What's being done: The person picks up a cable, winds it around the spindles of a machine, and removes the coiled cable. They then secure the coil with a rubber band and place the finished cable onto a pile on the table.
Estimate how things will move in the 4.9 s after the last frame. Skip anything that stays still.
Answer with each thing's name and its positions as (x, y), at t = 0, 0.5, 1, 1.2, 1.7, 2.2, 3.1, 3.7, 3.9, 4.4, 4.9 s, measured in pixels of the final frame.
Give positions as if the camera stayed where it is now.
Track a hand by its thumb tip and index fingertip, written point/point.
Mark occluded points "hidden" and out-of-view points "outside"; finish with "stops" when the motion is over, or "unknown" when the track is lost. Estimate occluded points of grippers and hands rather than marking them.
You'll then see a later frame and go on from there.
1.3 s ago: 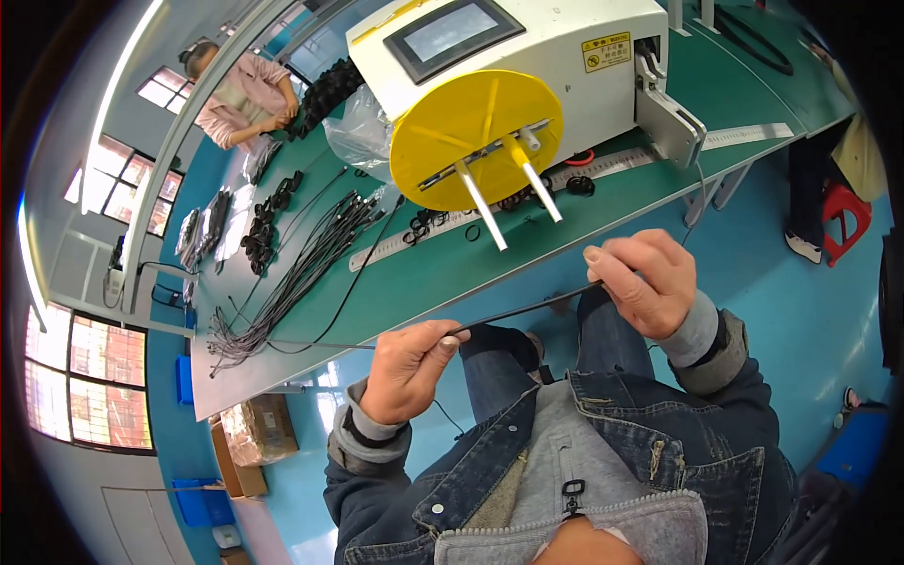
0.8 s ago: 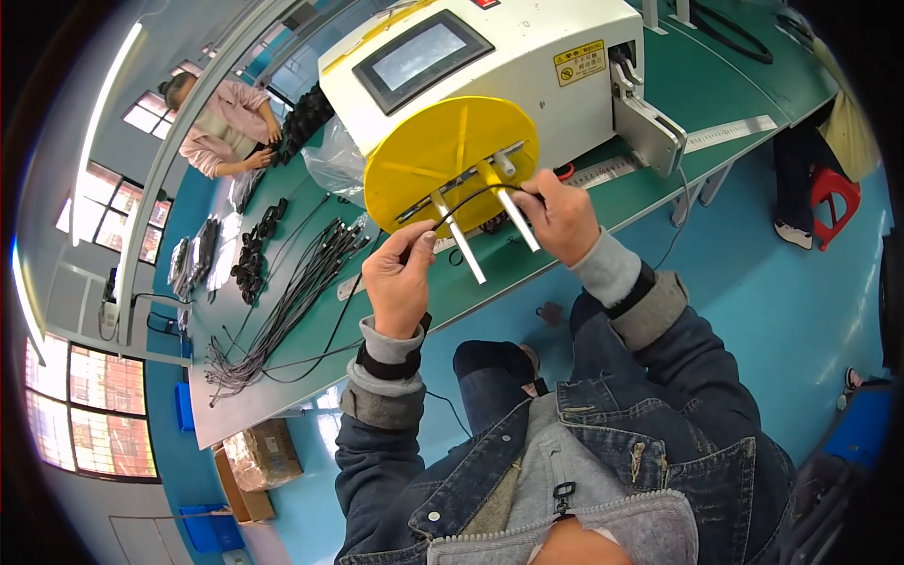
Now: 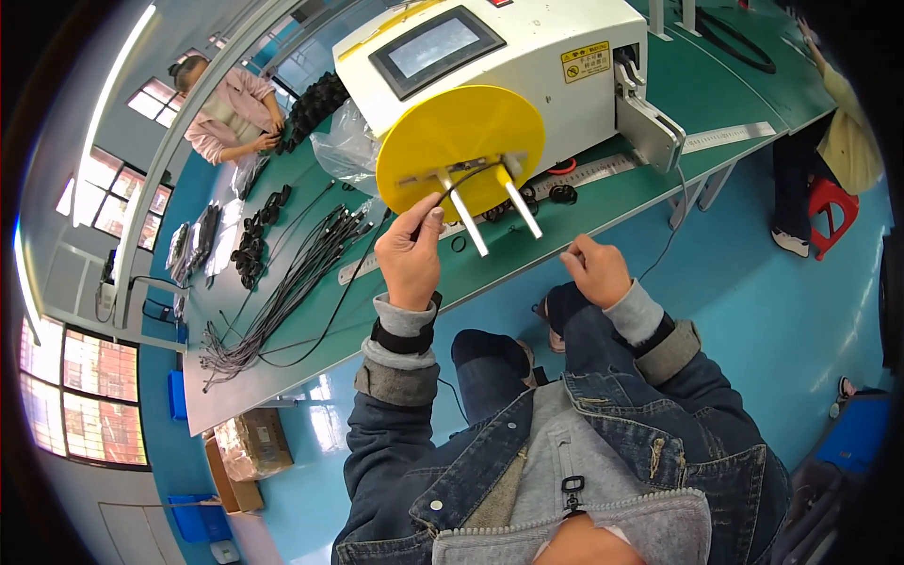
black cable: (459, 181) (479, 197) (493, 199) (501, 194) (501, 201) (504, 199) (540, 261) (504, 320) (507, 323) (481, 328) (430, 317)
black rubber band: (458, 243) (458, 243) (458, 243) (458, 243) (458, 243) (458, 243) (458, 243) (458, 243) (458, 243) (458, 243) (474, 277)
left hand: (437, 213)/(435, 200) (447, 236)/(440, 216) (478, 223)/(470, 205) (501, 216)/(498, 202) (497, 220)/(462, 175) (503, 219)/(473, 182) (537, 283)/(522, 274) (512, 311)/(522, 324) (520, 334)/(522, 345) (499, 345)/(496, 344) (446, 318)/(452, 306)
right hand: (565, 255)/(576, 253) (570, 282)/(576, 282) (563, 273)/(569, 274) (545, 237)/(552, 234) (509, 218)/(531, 151) (498, 233)/(518, 169) (537, 261)/(544, 249) (507, 301)/(513, 290) (512, 319)/(518, 303) (486, 325)/(485, 309) (450, 277)/(456, 279)

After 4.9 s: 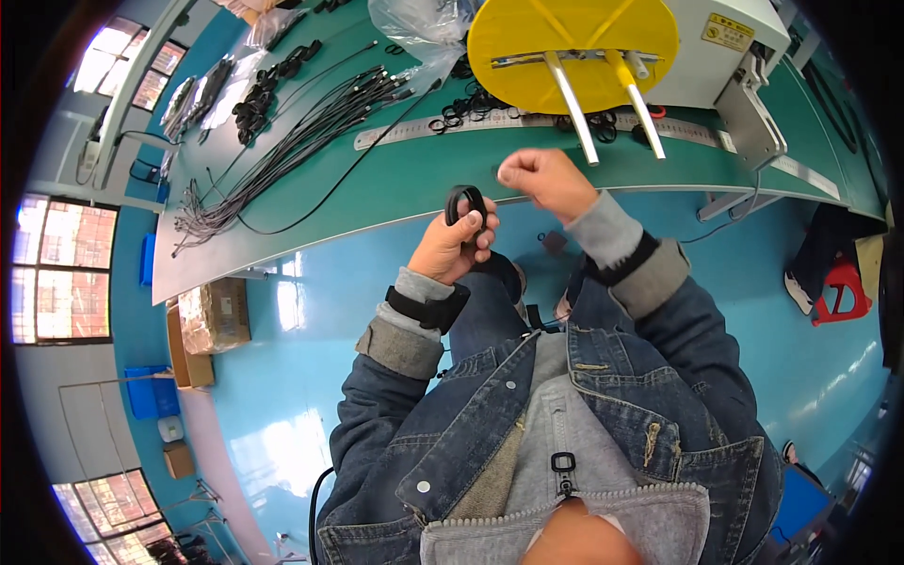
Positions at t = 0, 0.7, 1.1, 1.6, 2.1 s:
black cable: (465, 210) (525, 222) (550, 255) (499, 238) (331, 102)
black rubber band: (532, 182) (552, 261) hidden hidden hidden
left hand: (485, 217)/(492, 206) (548, 244)/(547, 227) (558, 291)/(565, 268) (487, 215)/(524, 231) (324, 116)/(339, 110)
right hand: (500, 172)/(504, 178) (567, 266)/(552, 263) (561, 279)/(539, 226) (578, 258)/(575, 256) (588, 278)/(586, 281)

